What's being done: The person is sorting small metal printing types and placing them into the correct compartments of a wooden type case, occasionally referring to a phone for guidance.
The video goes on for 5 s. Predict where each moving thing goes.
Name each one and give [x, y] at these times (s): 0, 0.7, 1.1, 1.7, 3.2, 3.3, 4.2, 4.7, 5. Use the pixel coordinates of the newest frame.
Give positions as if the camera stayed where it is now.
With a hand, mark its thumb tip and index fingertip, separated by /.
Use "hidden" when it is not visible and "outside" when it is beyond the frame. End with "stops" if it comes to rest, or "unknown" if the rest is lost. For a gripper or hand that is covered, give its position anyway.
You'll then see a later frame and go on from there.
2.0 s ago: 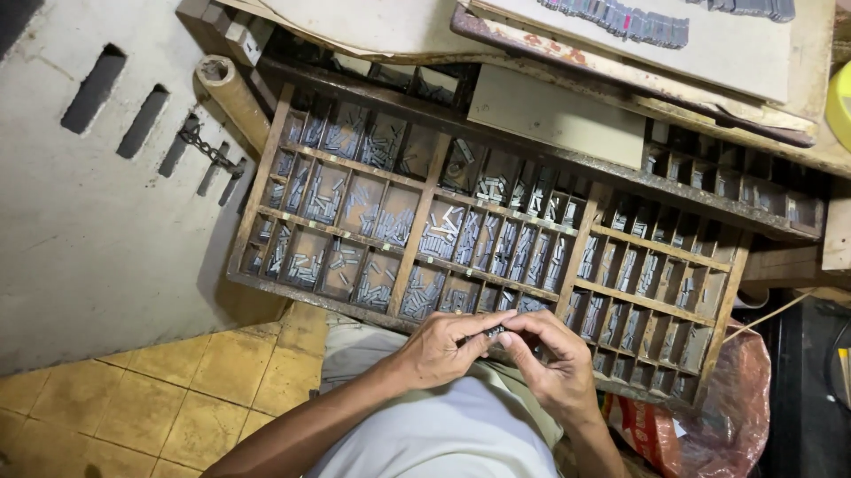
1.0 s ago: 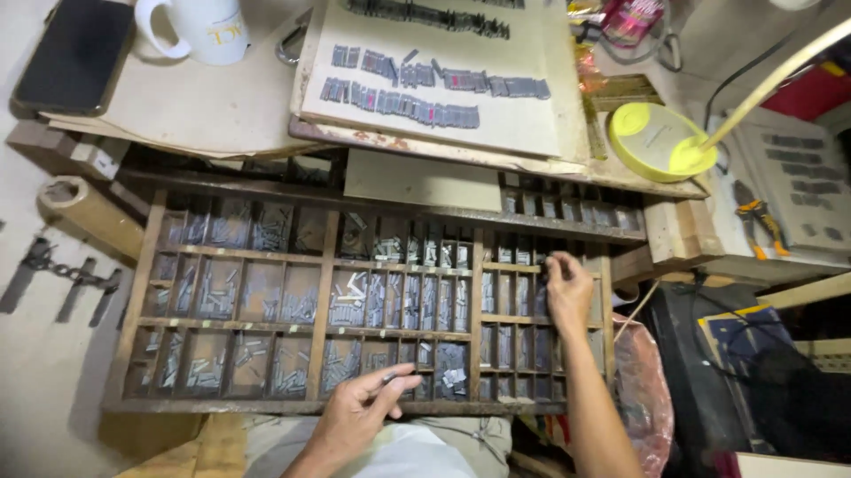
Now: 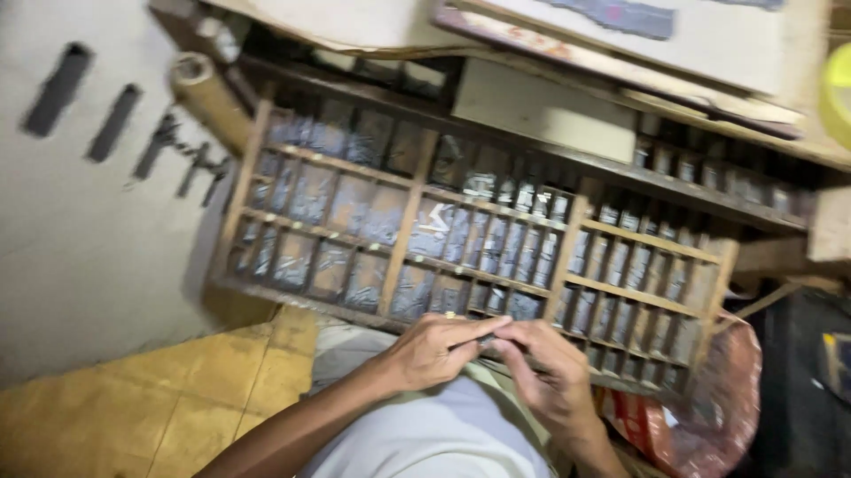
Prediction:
small bunch of metal type: [484, 340] [507, 339] [502, 337] [507, 343] [498, 336] [498, 336] [479, 333] [494, 337] [499, 338]
left hand: [480, 344]/[507, 315] [513, 348]/[532, 319] [508, 343]/[526, 319] [513, 351]/[534, 327] [499, 345]/[518, 315] [499, 344]/[517, 314] [491, 339]/[504, 325] [506, 342]/[522, 329] [515, 346]/[528, 326]
right hand: [496, 345]/[494, 335] [649, 345]/[653, 340] [647, 342]/[650, 335] [637, 352]/[649, 340] [503, 348]/[505, 332] [505, 346]/[506, 333] [681, 315]/[674, 309] [632, 338]/[631, 332] [580, 337]/[579, 322]

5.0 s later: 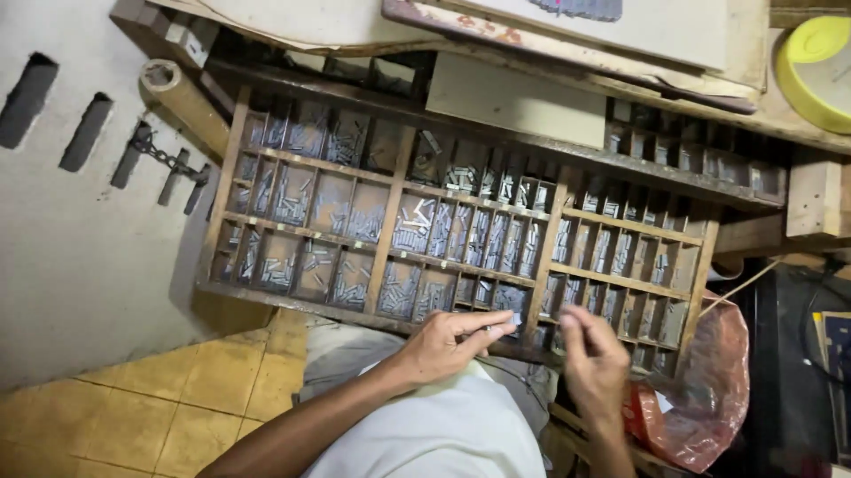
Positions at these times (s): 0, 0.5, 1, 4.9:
short row of grey metal type: [604, 8] [604, 8] [604, 8] [645, 20]
left hand: [500, 336]/[513, 315] [485, 339]/[504, 314] [425, 345]/[434, 325] unknown
right hand: [567, 325]/[566, 310] [488, 346]/[486, 331] [513, 307]/[512, 300] [638, 35]/[627, 4]

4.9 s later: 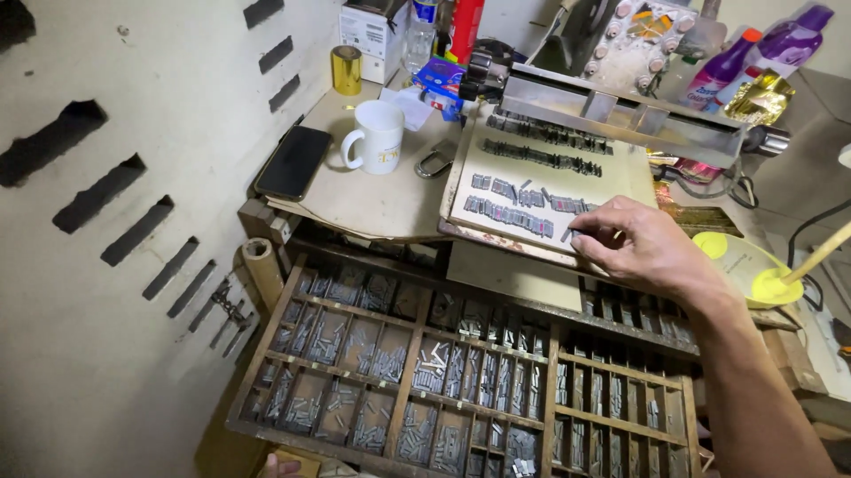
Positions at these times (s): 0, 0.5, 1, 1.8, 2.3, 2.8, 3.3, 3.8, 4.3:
short row of grey metal type: [582, 235] [584, 240] [591, 243] [592, 251] [528, 357] [512, 397] [496, 439] [494, 450] [493, 456]
right hand: [580, 243]/[571, 225] [585, 253]/[574, 235] [582, 248]/[584, 235] [590, 261]/[590, 249] [537, 378]/[540, 369] [492, 460]/[495, 451] [510, 460]/[510, 439] [505, 463]/[506, 441] [507, 464]/[507, 457]

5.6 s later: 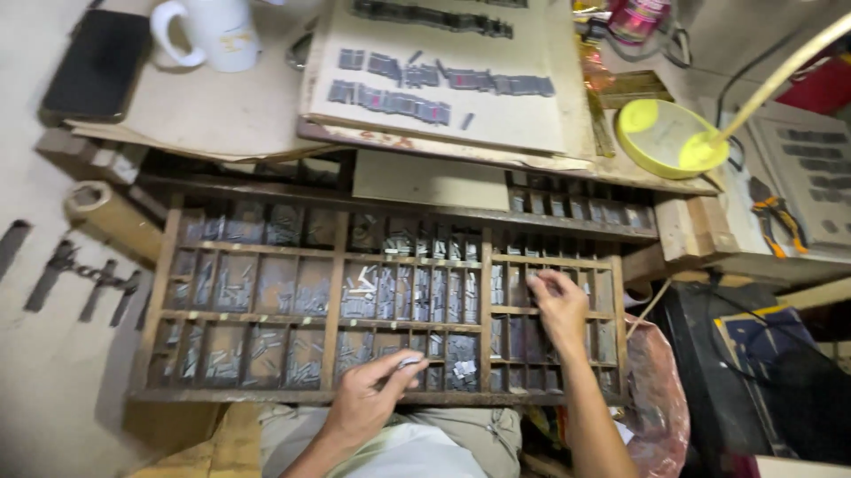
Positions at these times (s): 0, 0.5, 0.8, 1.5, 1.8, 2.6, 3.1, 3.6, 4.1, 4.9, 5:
short row of grey metal type: [410, 361] [421, 352] [425, 354] [428, 357] [430, 361] [423, 365] [431, 367] [430, 368] [421, 370] [439, 366] [436, 368]
left hand: [413, 369]/[423, 356] [424, 361]/[431, 342] [426, 361]/[431, 339] [429, 365]/[434, 344] [431, 368]/[433, 347] [425, 372]/[433, 352] [433, 376]/[438, 353] [431, 376]/[437, 356] [424, 379]/[431, 362] [437, 372]/[450, 359] [435, 372]/[449, 357]
right hand: [535, 277]/[536, 276] [456, 340]/[449, 333] [444, 363]/[437, 344] [440, 370]/[441, 347] [441, 371]/[442, 348] [524, 308]/[522, 301] [443, 380]/[441, 358] [443, 374]/[440, 364] [599, 313]/[596, 310] [581, 265]/[581, 255] [559, 278]/[556, 273]

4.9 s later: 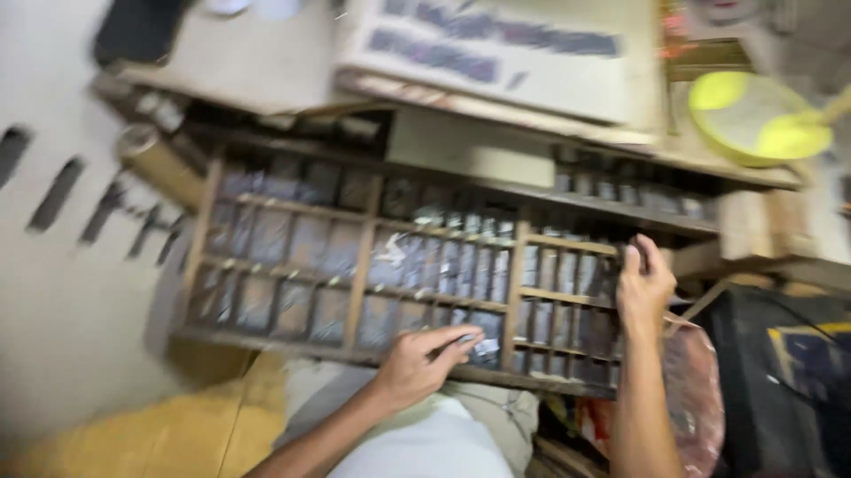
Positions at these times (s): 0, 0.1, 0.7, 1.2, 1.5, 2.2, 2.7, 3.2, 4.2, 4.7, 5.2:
short row of grey metal type: [465, 339] [463, 340] [469, 348] [449, 337] [452, 341] [475, 357] [471, 360] [451, 334] [416, 350] [428, 353] [438, 332]
left hand: [463, 344]/[478, 333] [461, 344]/[477, 331] [468, 354]/[477, 332] [458, 347]/[466, 335] [456, 347]/[465, 334] [474, 362]/[488, 347] [466, 365]/[479, 343] [447, 347]/[456, 336] [421, 358]/[434, 343] [425, 357]/[438, 348] [442, 344]/[458, 328]
right hand: [631, 252]/[631, 241] [604, 263]/[601, 258] [476, 357]/[475, 338] [543, 326]/[537, 324] [624, 289]/[624, 285] [559, 356]/[557, 343] [479, 372]/[477, 354] [465, 325]/[463, 325] [458, 332]/[481, 293] [459, 346]/[466, 330] [548, 227]/[547, 232]

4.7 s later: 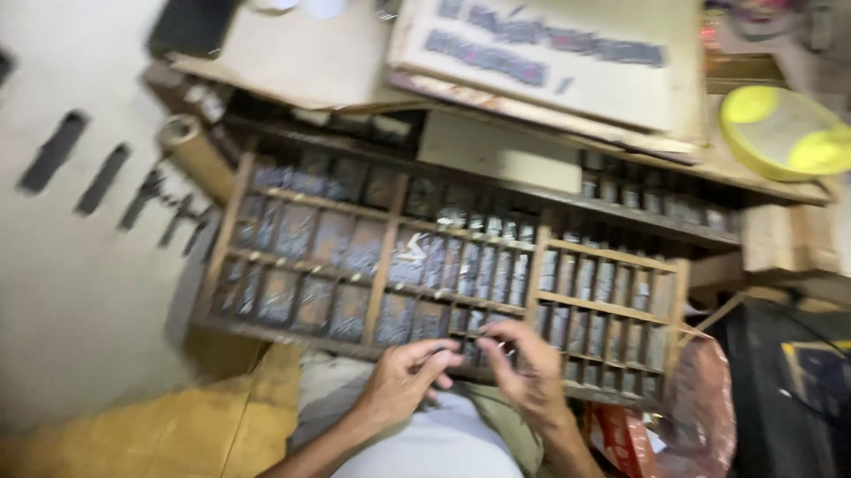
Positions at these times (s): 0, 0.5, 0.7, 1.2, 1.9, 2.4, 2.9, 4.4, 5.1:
short row of grey metal type: [449, 351] [463, 330] [461, 336] [467, 346] [435, 339] [448, 335] [445, 344] [456, 352] [460, 351]
left hand: [447, 354]/[459, 347] [468, 341]/[482, 326] [464, 340]/[480, 326] [462, 353]/[476, 331] [440, 346]/[454, 336] [443, 345]/[458, 324] [442, 353]/[454, 326] [451, 358]/[464, 331] [452, 360]/[465, 336]
right hand: [482, 345]/[490, 329] [569, 231]/[567, 236] [527, 275]/[527, 269] [484, 350]/[478, 342] [440, 263]/[436, 261] [472, 327]/[464, 314] [451, 358]/[447, 338] [461, 368]/[460, 342] [471, 352]/[469, 345]

